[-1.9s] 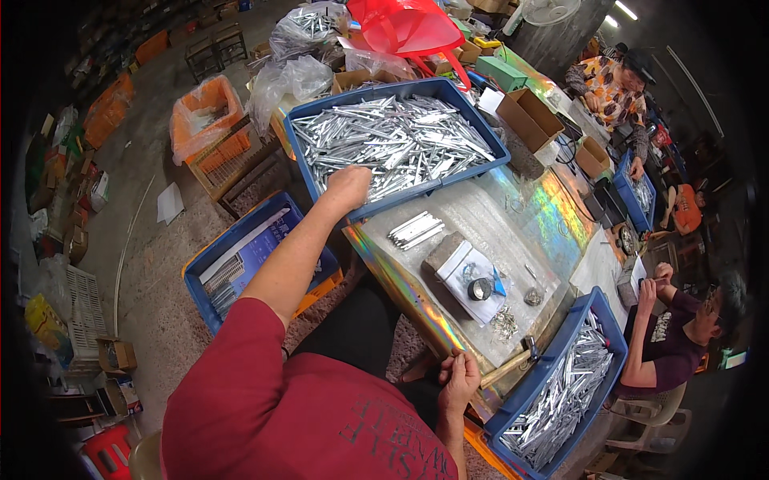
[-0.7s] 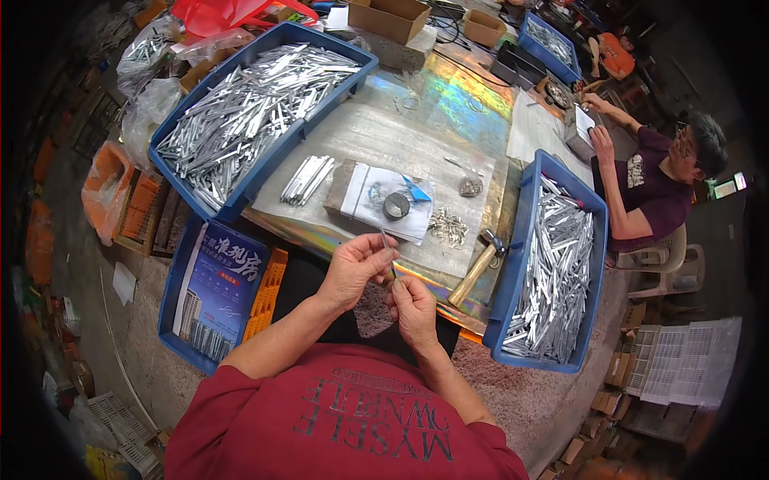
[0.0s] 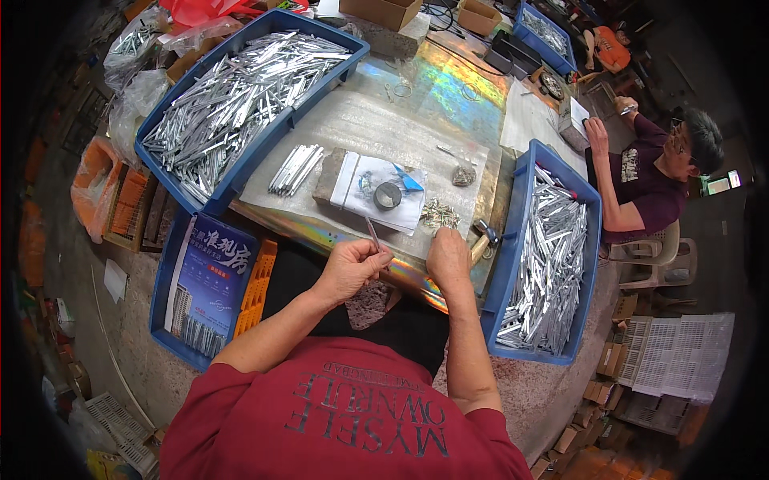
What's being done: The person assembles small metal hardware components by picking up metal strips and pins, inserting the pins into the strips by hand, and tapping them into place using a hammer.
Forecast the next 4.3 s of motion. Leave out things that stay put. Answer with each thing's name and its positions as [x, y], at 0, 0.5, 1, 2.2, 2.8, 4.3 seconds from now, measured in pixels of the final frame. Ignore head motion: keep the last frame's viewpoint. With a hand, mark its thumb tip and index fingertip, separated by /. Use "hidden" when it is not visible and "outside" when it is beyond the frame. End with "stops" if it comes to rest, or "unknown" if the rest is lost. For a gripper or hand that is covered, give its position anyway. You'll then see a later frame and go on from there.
thin silver metal strip: [374, 238] [380, 240] [389, 248] [367, 240] [355, 179] [390, 195]
small metal pin: hidden [436, 252] [402, 268] [396, 263] hidden hidden
left hand: [390, 253]/[391, 258] [395, 256]/[397, 260] [398, 265]/[402, 270] [387, 254]/[391, 252] [372, 188]/[375, 188] [393, 188]/[390, 185]
right hand: [442, 241]/[442, 240] [438, 249]/[438, 253] [410, 263]/[406, 272] [407, 263]/[400, 273] [406, 264]/[398, 260] [391, 211]/[394, 197]

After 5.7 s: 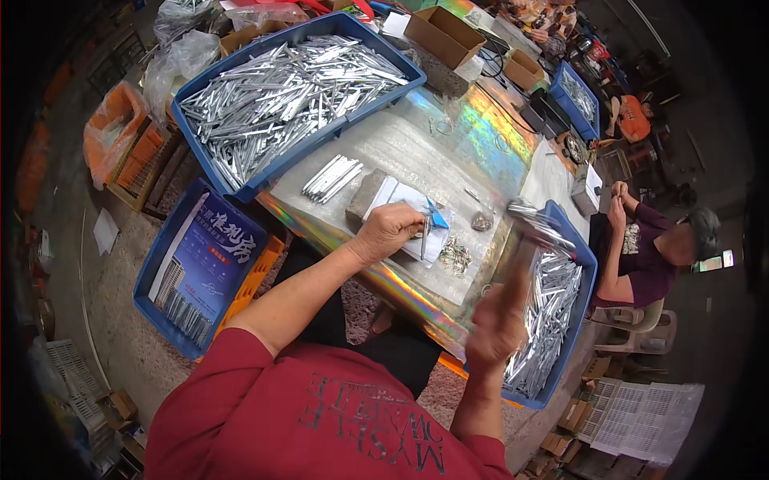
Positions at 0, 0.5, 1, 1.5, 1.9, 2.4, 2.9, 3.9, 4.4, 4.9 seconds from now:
wooden-handled hammer: [524, 258] [454, 253] [487, 279] [478, 282] stops
thin silver metal strip: [425, 234] [424, 240] [421, 236] [404, 227] [412, 292] [409, 294] [331, 187] hidden hidden hidden
thin silver metal strip: hidden hidden hidden hidden hidden hidden hidden hidden [261, 143] [378, 268]
left hand: [423, 227]/[422, 221] [421, 230]/[421, 224] [421, 224]/[420, 218] [408, 224]/[406, 227] [407, 290]/[405, 284] [395, 293]/[398, 286] [325, 182]/[316, 182] [271, 161]/[267, 155] [258, 116]/[259, 117] [372, 232]/[372, 232]
right hand: [483, 300]/[521, 266] [456, 290]/[471, 258] [482, 290]/[492, 276] [469, 298]/[481, 292] [410, 295]/[420, 284] [431, 286]/[421, 288] [418, 293]/[412, 283] [410, 300]/[403, 296] [411, 302]/[401, 299] [394, 297]/[382, 295]

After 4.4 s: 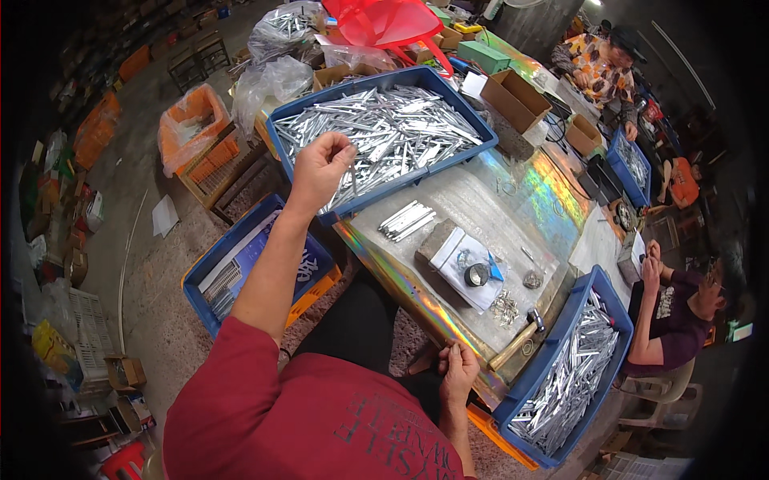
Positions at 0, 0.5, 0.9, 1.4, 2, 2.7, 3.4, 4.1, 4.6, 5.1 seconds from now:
thin silver metal strip: [353, 174] [437, 306] [450, 315] [442, 300] [445, 306] [452, 304] stops
small metal pin: hidden hidden hidden hidden hidden [500, 323] [466, 336] stops
left hand: [355, 150]/[354, 151] [439, 272]/[439, 272] [451, 307]/[455, 309] [449, 315]/[444, 322] [451, 322]/[446, 327] [459, 319]/[455, 325] [462, 313]/[462, 319] unknown
right hand: [459, 343]/[450, 340] [445, 335]/[435, 331] [450, 339]/[440, 342] [488, 331]/[488, 330] [493, 315]/[496, 315] [498, 323]/[502, 322] [467, 337]/[478, 332] stops

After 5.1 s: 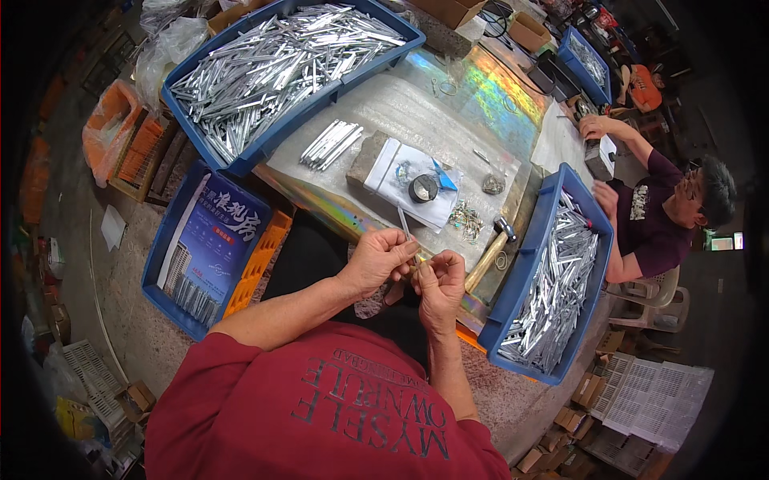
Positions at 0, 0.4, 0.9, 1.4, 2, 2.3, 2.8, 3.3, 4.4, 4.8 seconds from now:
wooden-handled hammer: [493, 251] [493, 251] [493, 251] [493, 251] [493, 251] [493, 251] [493, 251] [496, 248] [507, 191] [489, 208]
thin silver metal strip: [407, 234] [401, 228] [400, 219] [405, 157] [429, 181] [432, 180] [427, 189] [429, 197] stops
left hand: [416, 242]/[413, 254] [411, 233]/[411, 241] [411, 227]/[412, 231] [417, 169]/[416, 171] [431, 183]/[427, 176] [430, 186]/[428, 181] stops
right hand: [425, 264]/[437, 257] [430, 256]/[435, 251] [425, 252]/[415, 256] [426, 270]/[417, 269] [439, 265]/[430, 261] [458, 189]/[462, 177] [426, 202]/[434, 188] [483, 259]/[506, 248] [503, 247]/[526, 206] [487, 250]/[506, 217]

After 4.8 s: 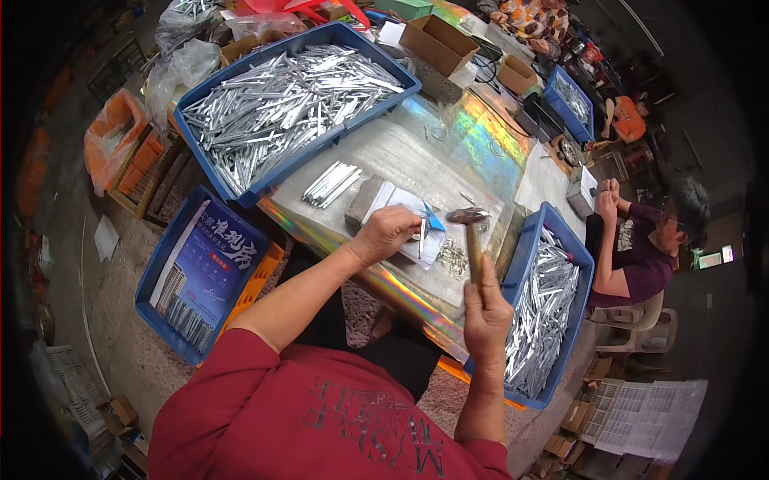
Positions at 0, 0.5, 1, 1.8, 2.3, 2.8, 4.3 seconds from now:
wooden-handled hammer: [472, 246] [481, 287] stops
thin silver metal strip: [422, 235] [419, 233] [413, 244] [419, 303] [423, 303] [324, 194] hidden
left hand: [418, 229]/[418, 223] [419, 223]/[418, 219] [413, 246]/[411, 243] [410, 301]/[408, 292] [407, 307]/[402, 298] [315, 194]/[311, 195] [261, 137]/[259, 137]
right hand: [470, 283]/[487, 254] [477, 297]/[485, 286] [463, 304]/[482, 295] [428, 304]/[431, 303] [452, 296]/[435, 297] [420, 296]/[419, 282] [406, 308]/[399, 302]

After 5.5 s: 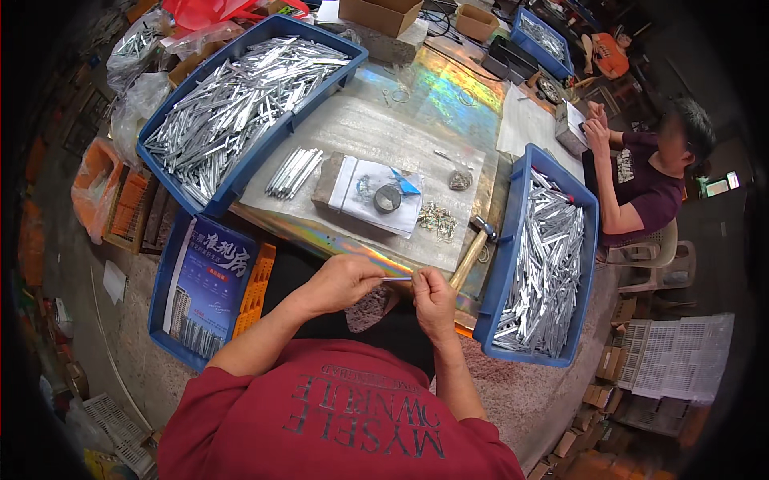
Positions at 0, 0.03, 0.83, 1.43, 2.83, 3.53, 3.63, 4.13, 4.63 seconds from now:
thin silver metal strip: [396, 280] [396, 281] [380, 268] [379, 262] [377, 244] stops
small metal pin: hidden hidden hidden hidden [434, 250] [395, 270] stops
left hand: [381, 282]/[380, 276] [382, 285]/[380, 277] [370, 287]/[375, 282] [368, 287]/[374, 281] [377, 266]/[382, 262] [381, 253]/[383, 253] stops
right hand: [417, 273]/[414, 279] [416, 273]/[415, 278] [451, 247]/[451, 242] [454, 244]/[455, 243] [436, 253]/[436, 245] [396, 275]/[404, 260] stops

